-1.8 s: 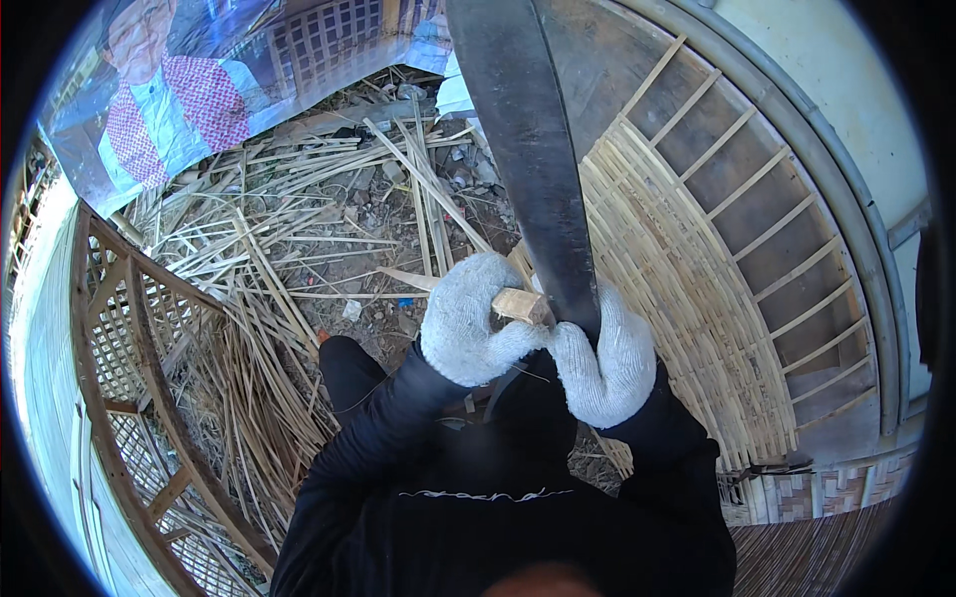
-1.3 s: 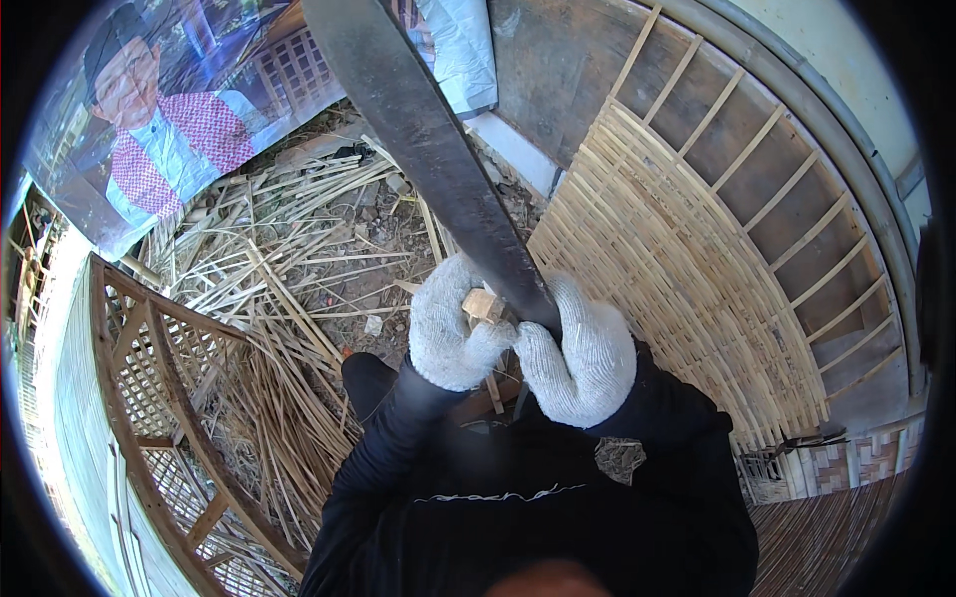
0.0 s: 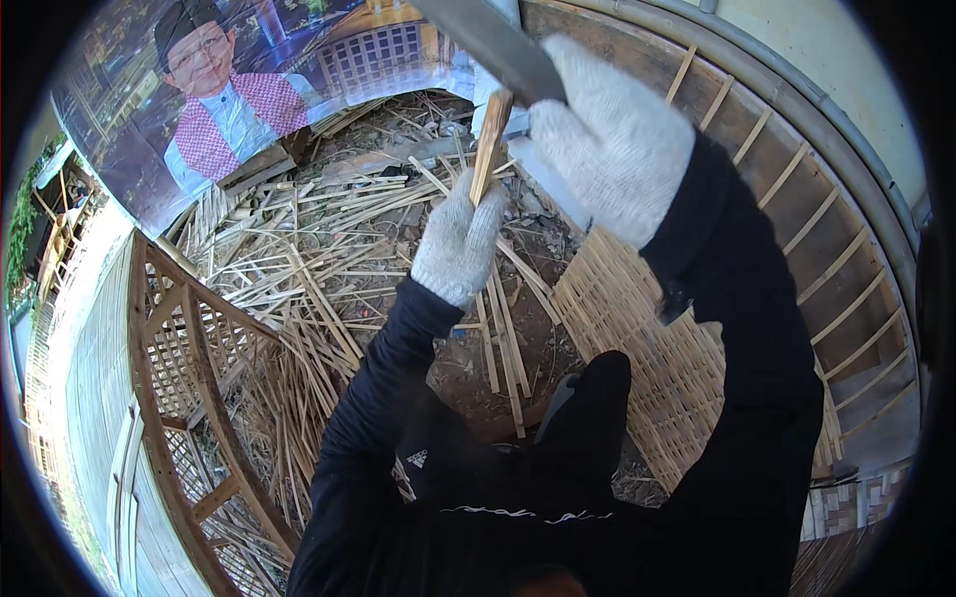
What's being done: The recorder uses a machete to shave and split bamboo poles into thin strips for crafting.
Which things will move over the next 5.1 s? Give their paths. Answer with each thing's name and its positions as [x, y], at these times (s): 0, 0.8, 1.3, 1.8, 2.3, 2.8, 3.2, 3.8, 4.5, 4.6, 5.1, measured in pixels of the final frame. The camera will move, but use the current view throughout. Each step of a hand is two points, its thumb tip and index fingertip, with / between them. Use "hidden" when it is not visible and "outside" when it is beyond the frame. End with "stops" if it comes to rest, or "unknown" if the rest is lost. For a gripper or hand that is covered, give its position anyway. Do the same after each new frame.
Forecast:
machete with metal handle: [520, 67] [454, 108] [425, 149] [402, 213] [429, 300] [435, 320] hidden hidden [553, 368] [545, 361] [549, 293]
thick pale bamboo slat: [481, 176] [468, 189] [440, 183] [400, 209] [407, 250] [357, 234] [322, 281] [339, 281] [454, 361] [442, 350] [393, 312]
narrow bamboo sliver: hidden hidden [450, 107] [433, 133] [417, 160] [417, 160] [417, 160] [417, 160] [417, 160] hidden hidden
left hand: [498, 198]/[497, 197] [467, 239]/[461, 235] [438, 221]/[406, 197] [368, 80]/[369, 97] [321, 102]/[340, 126] [233, 113]/[249, 143] [165, 158]/[175, 164] [157, 206]/[173, 240] [394, 519]/[409, 492] [362, 490]/[410, 461] [423, 332]/[400, 296]
right hand: [514, 135]/[521, 72] [502, 165]/[506, 145] [460, 203]/[467, 185] [420, 244]/[430, 226] [466, 338]/[468, 328] [457, 343]/[459, 340] [480, 350]/[483, 352] [491, 319]/[494, 319] [544, 387]/[546, 389] [537, 381]/[539, 383] [552, 341]/[546, 332]

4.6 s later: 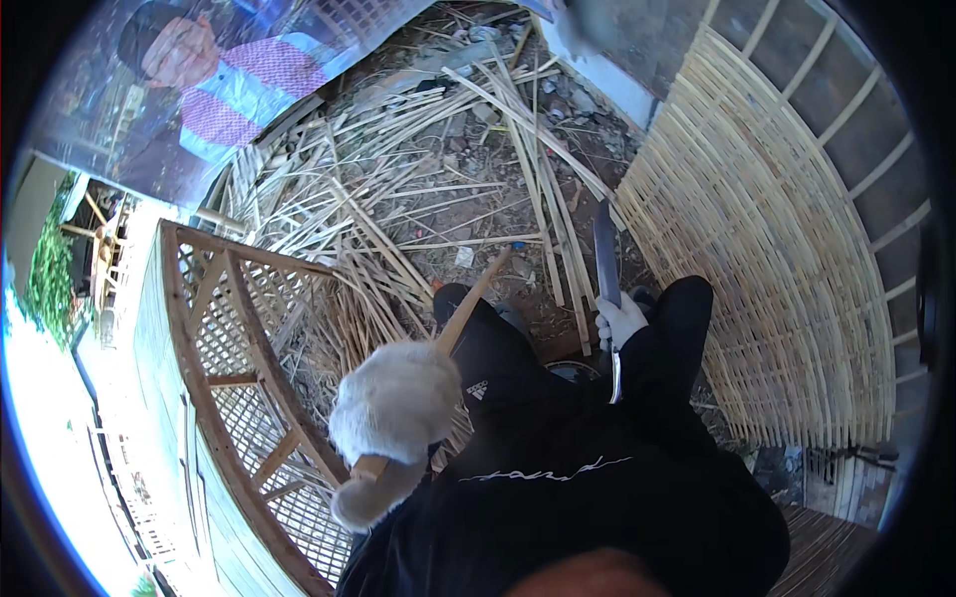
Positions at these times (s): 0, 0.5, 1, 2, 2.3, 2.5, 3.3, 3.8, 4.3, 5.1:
machete with metal handle: [608, 279] [604, 213] [507, 120] [439, 129] [432, 140] [423, 147] [410, 133] [424, 13] outside outside
thick pale bamboo slat: [456, 322] [392, 279] [496, 228] [505, 234] [496, 243] [489, 250] [479, 241] [495, 170] [499, 158] [523, 151]
left hand: [361, 507]/[424, 457] [430, 301]/[398, 257] [523, 236]/[465, 212] [541, 249]/[483, 209] [538, 251]/[473, 219] [530, 253]/[462, 221] [525, 250]/[455, 207] [501, 216]/[481, 184] [513, 199]/[495, 174] [535, 191]/[515, 200]
right hand: [599, 301]/[601, 304] [610, 272]/[603, 259] [598, 280]/[603, 145] [556, 297]/[547, 162] [549, 293]/[531, 163] [541, 298]/[521, 172] [540, 283]/[515, 156] [510, 138]/[490, 28] [460, 41]/outside [522, 43]/outside

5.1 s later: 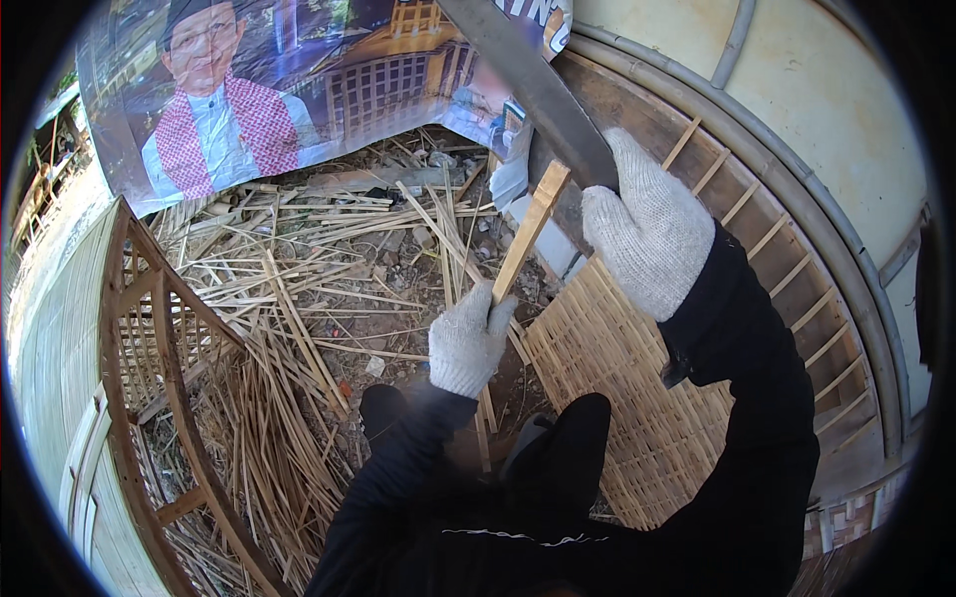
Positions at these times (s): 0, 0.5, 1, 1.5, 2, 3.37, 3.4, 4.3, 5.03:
machete with metal handle: [568, 127] [582, 125] [613, 84] [616, 99] [720, 211] [419, 84] [420, 82] [524, 135] [434, 303]
thick pale bamboo slat: [509, 269] [515, 266] [516, 249] [518, 252] [503, 240] [472, 262] [470, 264] [484, 245] [449, 234]
thin brown bamboo strip: hidden hidden hidden hidden hidden hidden hidden [385, 234] [424, 237]
left hand: [512, 302]/[492, 307] [518, 294]/[501, 302] [522, 279]/[497, 290] [518, 283]/[498, 286] [497, 288]/[485, 276] [528, 124]/[522, 111] [525, 119]/[519, 106] [333, 156]/[352, 141] [458, 181]/[441, 161]
right hand: [592, 195]/[597, 145] [597, 175]/[604, 129] [611, 145]/[596, 121] [614, 148]/[599, 116] [591, 129]/[591, 127] [513, 194]/[530, 164] [510, 189]/[527, 162] [507, 149]/[524, 161] [443, 327]/[457, 321]

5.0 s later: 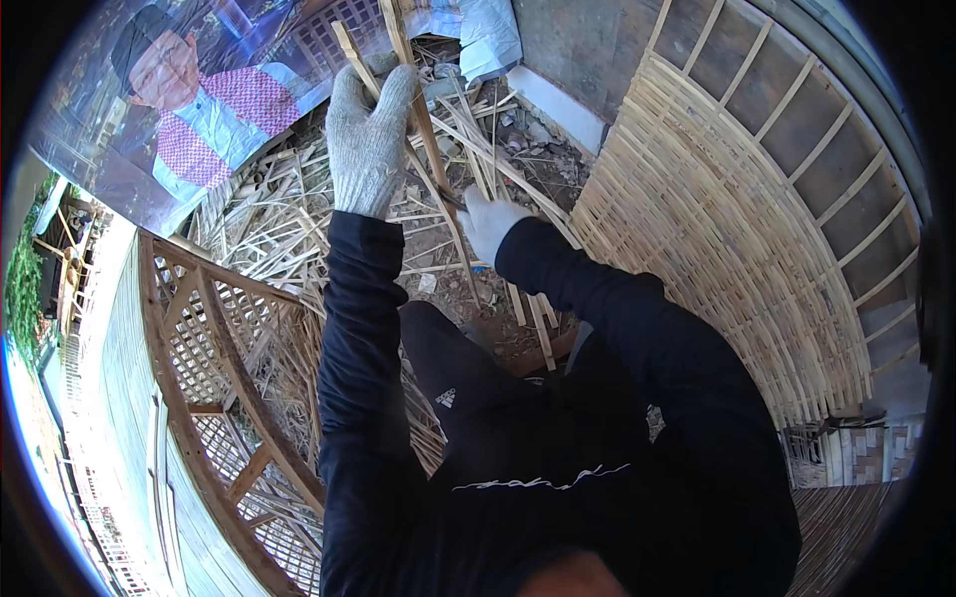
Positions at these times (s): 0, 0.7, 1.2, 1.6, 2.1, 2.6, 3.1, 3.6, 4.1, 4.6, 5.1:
machete with metal handle: [451, 201] [454, 256] [541, 248] [524, 77] [571, 156] [537, 172] [506, 172] [566, 164] [647, 149] [681, 172] [737, 190]
thick pale bamboo slat: [424, 127] [431, 146] [412, 152] [473, 177] [520, 177] [512, 169] [485, 157] [529, 156] [549, 180] [587, 193] [610, 230]
thin brown bamboo strip: [400, 137] [376, 167] [362, 143] [410, 174] [352, 253] [473, 167] [405, 168] [358, 183] [329, 207] [337, 223] [347, 246]
left hand: [411, 75]/[396, 65] [431, 137]/[438, 135] [404, 114]/[410, 112] [469, 151]/[470, 145] [287, 199]/[322, 187] [434, 185]/[424, 160] [466, 250]/[458, 241] [459, 246]/[439, 248] [418, 241]/[417, 249] [401, 240]/[402, 244] [400, 250]/[404, 254]
right hand: [465, 223]/[479, 214] [472, 284]/[486, 293] [529, 293]/[535, 300] [451, 116]/[469, 106] [578, 51]/[574, 79] [528, 53]/[533, 74] [500, 41]/[503, 58] [604, 79]/[589, 104] [623, 140]/[620, 134] [661, 163]/[667, 158] [725, 175]/[725, 162]

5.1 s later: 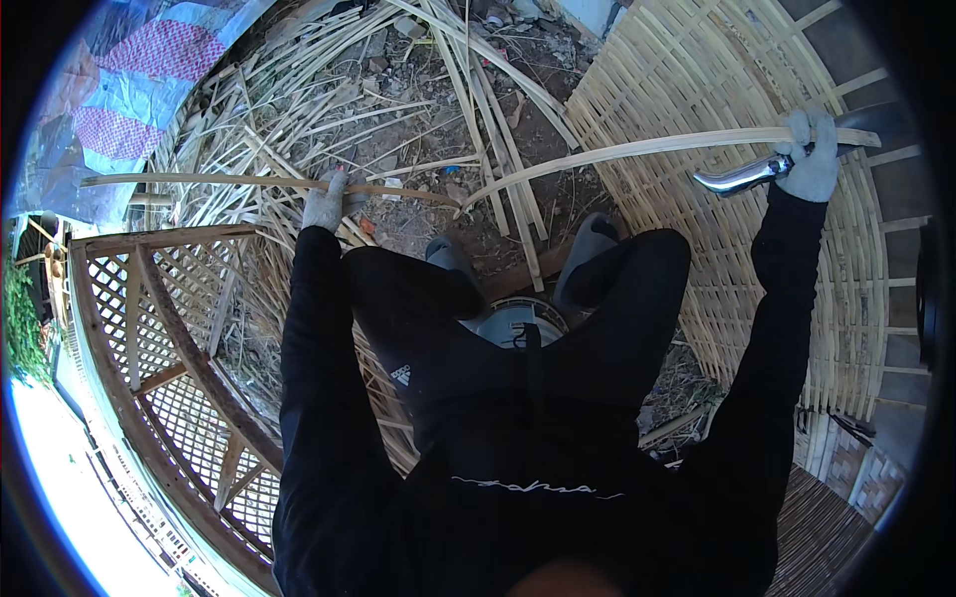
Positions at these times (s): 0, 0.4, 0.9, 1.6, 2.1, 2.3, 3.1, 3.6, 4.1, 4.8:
machete with metal handle: [807, 149] [691, 45] [528, 9] [469, 187] [455, 231] [452, 242] [473, 260] [481, 270] [546, 213] [553, 173]
thick pale bamboo slat: [620, 151] [564, 75] [358, 66] [272, 132] [255, 151] [259, 157] [271, 210] [262, 166] [120, 184] hidden
thin brown bamboo strip: [276, 182] [290, 107] [231, 117] [236, 212] [234, 229] [242, 230] [254, 258] [245, 213] [158, 178] hidden
left hand: [341, 172]/[349, 174] [404, 154]/[408, 160] [394, 157]/[392, 167] [363, 184]/[373, 177] [355, 187]/[365, 184] [358, 187]/[367, 186] [377, 197]/[384, 193] [345, 177]/[355, 172] [143, 173]/[162, 176] [71, 358]/[70, 361]
right hand: [794, 122]/[798, 105] outside [475, 54]/[454, 57] [486, 257]/[500, 258] [476, 258]/[488, 258] [474, 256]/[487, 257] [480, 280]/[491, 291] [484, 280]/[499, 286] [527, 233]/[521, 222] [542, 212]/[547, 229]

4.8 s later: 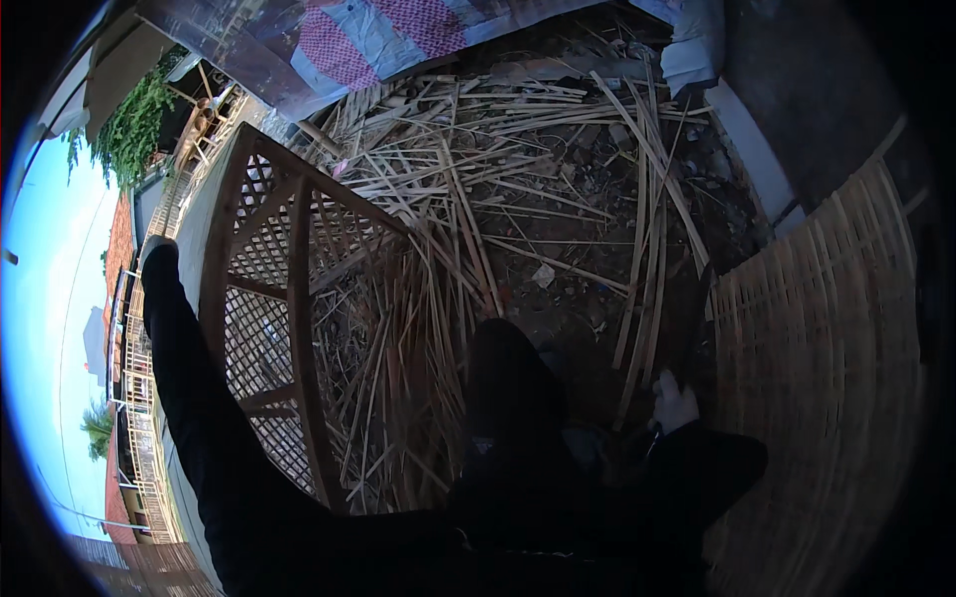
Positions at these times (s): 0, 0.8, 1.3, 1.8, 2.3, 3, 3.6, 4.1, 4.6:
machete with metal handle: [689, 340] [736, 314] [744, 316] [744, 314] [731, 312] [744, 337] [714, 353] [708, 365] [702, 368]
long tan bamboo slat: [653, 269] [653, 269] [640, 276] [616, 219] [587, 236] [644, 211] stops
flat cream bamboo slat: [639, 137] [639, 137] [639, 137] [639, 137] [639, 137] [639, 137] [639, 137] [555, 166] [555, 162]
left hand: [182, 208]/[178, 209] [570, 259]/[567, 249] [628, 377]/[618, 380] [585, 296]/[588, 314] [560, 316]/[583, 342] [621, 260]/[606, 251] [550, 287]/[545, 284] stops
right hand: [665, 369]/[659, 385] [719, 320]/[704, 335] [722, 333]/[707, 340] [722, 320]/[708, 335] [707, 319]/[698, 337] [732, 346]/[718, 363] [699, 370]/[690, 384] [689, 387]/[681, 404] [682, 385]/[676, 400]

